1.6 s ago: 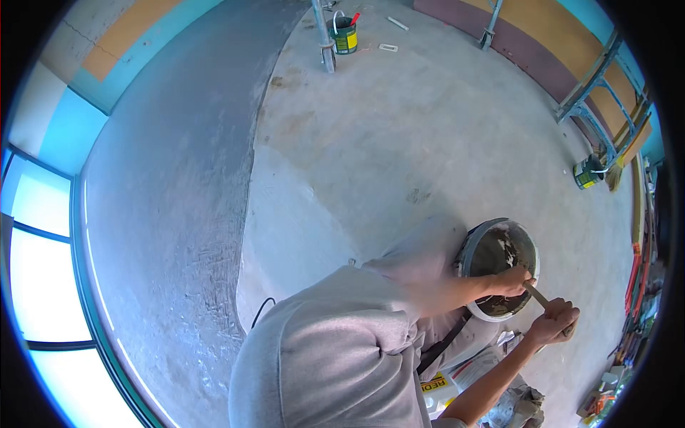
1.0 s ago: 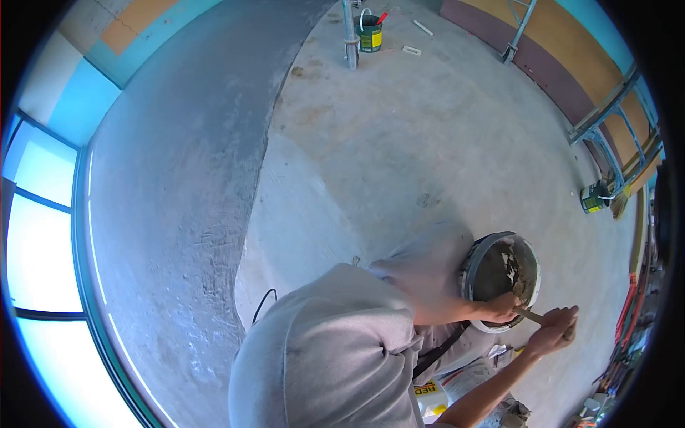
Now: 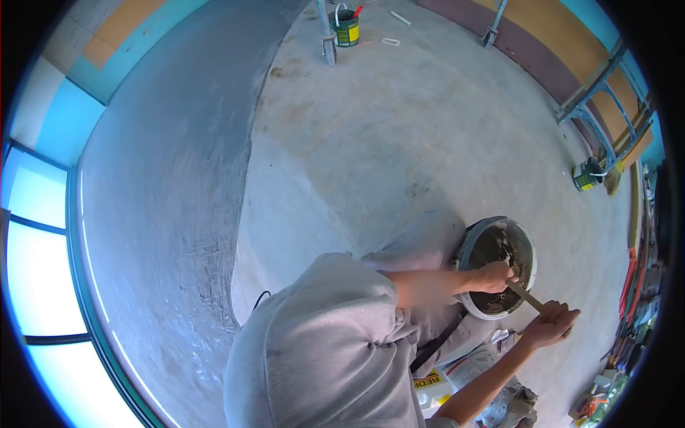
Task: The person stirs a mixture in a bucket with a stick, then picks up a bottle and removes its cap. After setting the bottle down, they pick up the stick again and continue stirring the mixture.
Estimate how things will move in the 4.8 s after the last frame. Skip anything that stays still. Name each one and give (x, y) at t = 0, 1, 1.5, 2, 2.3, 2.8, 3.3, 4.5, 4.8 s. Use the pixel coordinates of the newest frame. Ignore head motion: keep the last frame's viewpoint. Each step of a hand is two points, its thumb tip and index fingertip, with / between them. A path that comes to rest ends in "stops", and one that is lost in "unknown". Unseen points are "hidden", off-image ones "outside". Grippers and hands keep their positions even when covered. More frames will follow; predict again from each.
long wooden stirring stick: (524, 295) (522, 292) (520, 297) (535, 288) (531, 287) (521, 303) (524, 309) (515, 310) (533, 295)
left hand: (515, 280)/(503, 284) (516, 291)/(507, 298) (511, 288)/(499, 292) (532, 283)/(521, 286) (528, 277)/(516, 278) (519, 296)/(508, 303) (512, 297)/(500, 303) (509, 297)/(497, 302) (522, 291)/(521, 289)
right hand: (580, 311)/(559, 324) (573, 266)/(555, 291) (586, 303)/(567, 323) (581, 296)/(563, 313) (576, 308)/(557, 322) (559, 302)/(541, 315) (586, 311)/(568, 329) (577, 320)/(557, 337) (577, 318)/(560, 330)

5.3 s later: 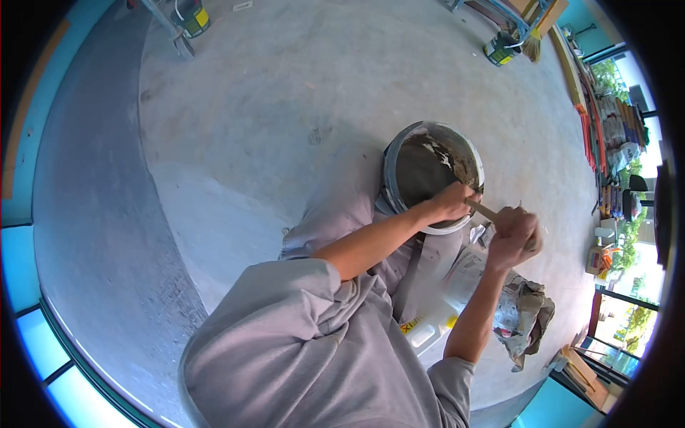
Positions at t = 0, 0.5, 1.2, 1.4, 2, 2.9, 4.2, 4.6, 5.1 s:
long wooden stirring stick: (482, 210) (482, 210) (492, 193) (485, 195) (491, 201) (494, 194) (485, 188) (479, 192) (494, 206)
left hand: (477, 197)/(466, 204) (475, 204)/(465, 209) (488, 186)/(474, 189) (466, 184)/(453, 189) (472, 191)/(459, 193) (486, 181)/(476, 185) (474, 174)/(462, 178) (478, 193)/(471, 191) (486, 198)/(474, 200)
right hand: (531, 216)/(513, 233) (546, 197)/(526, 219) (537, 189)/(519, 208) (556, 189)/(535, 209) (561, 197)/(540, 215) (546, 210)/(524, 222) (552, 193)/(530, 210) (520, 188)/(508, 209) (550, 175)/(533, 202)

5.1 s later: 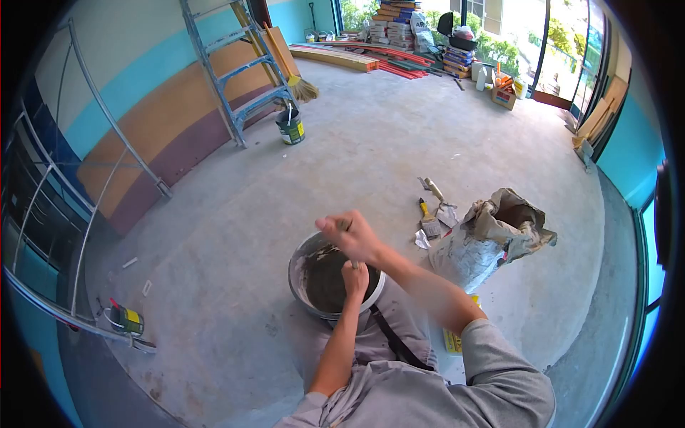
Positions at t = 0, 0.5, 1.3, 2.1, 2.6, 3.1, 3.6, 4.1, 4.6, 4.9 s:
long wooden stirring stick: (352, 257) (346, 256) (358, 259) (354, 261) (378, 256) (394, 225) (365, 220) (364, 207) (359, 221) (344, 230)
left hand: (358, 249)/(359, 256) (345, 259)/(346, 268) (366, 251)/(368, 258) (354, 245)/(355, 253) (386, 251)/(382, 264) (359, 255)/(343, 240) (283, 300)/(284, 297) (282, 297)/(290, 293) stops
right hand: (319, 220)/(341, 239) (340, 206)/(355, 229) (326, 214)/(345, 234) (356, 249)/(368, 263) (372, 193)/(384, 221) (420, 182)/(410, 181) (386, 172)/(382, 171) (380, 153)/(374, 152) (374, 140)/(374, 148) (344, 177)/(353, 185)

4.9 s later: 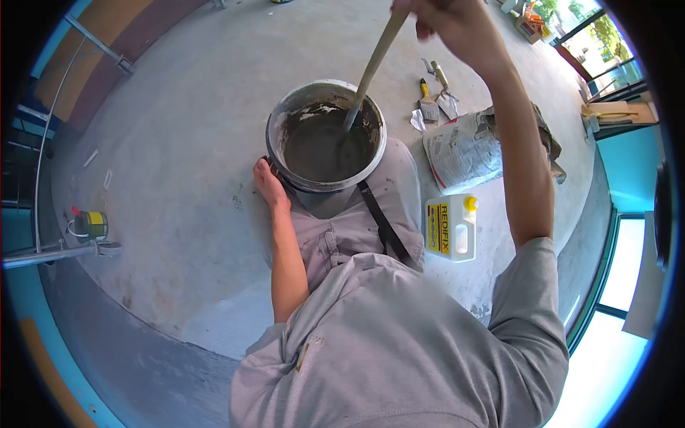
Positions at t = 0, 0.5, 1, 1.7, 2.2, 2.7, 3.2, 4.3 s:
long wooden stirring stick: (374, 64) (386, 66) (381, 70) (367, 65) (397, 53) stops
white plastic bottle with yellow label: (451, 227) (451, 227) (451, 227) (451, 227) (475, 224) (466, 225) (469, 215) (455, 217)
left hand: (260, 160)/(267, 158) (261, 160)/(266, 156) (260, 162)/(267, 159) (258, 162)/(264, 157) (273, 170)/(259, 163) (465, 209)/(470, 196) (463, 210)/(457, 194) (459, 205)/(461, 197)
right hand: outside/(408, 6) outside outside (388, 16)/(386, 22) (453, 206)/(471, 194) (467, 231)/(470, 235) (466, 229)/(473, 234) (442, 225)/(445, 233)

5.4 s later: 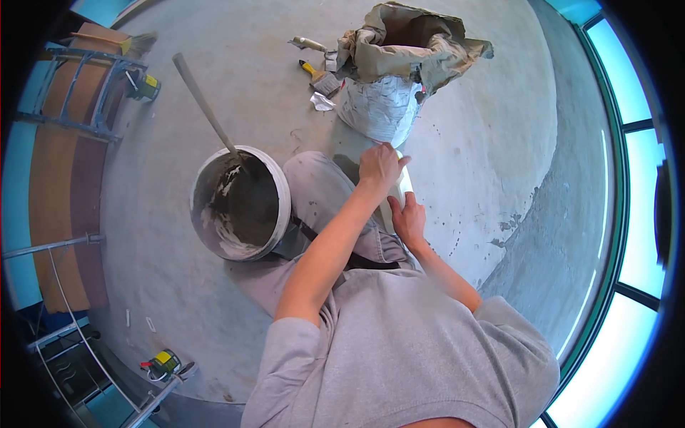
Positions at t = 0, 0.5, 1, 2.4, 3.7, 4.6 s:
white plastic bottle with yellow label: (398, 190) (393, 188) (393, 186) (392, 188) (378, 196) (378, 196)
yellow bottle cap: hidden (371, 123) (368, 152) hidden (342, 180) (318, 197)
left hand: (404, 162)/(388, 153) (380, 128)/(366, 117) (367, 145)/(370, 145) (389, 156)/(395, 150) (345, 164)/(344, 162) (301, 180)/(319, 168)
right hand: (391, 199)/(403, 200) (392, 199)/(403, 201) (391, 199)/(403, 199) (391, 199)/(403, 199) (366, 172)/(367, 170) (340, 199)/(334, 184)

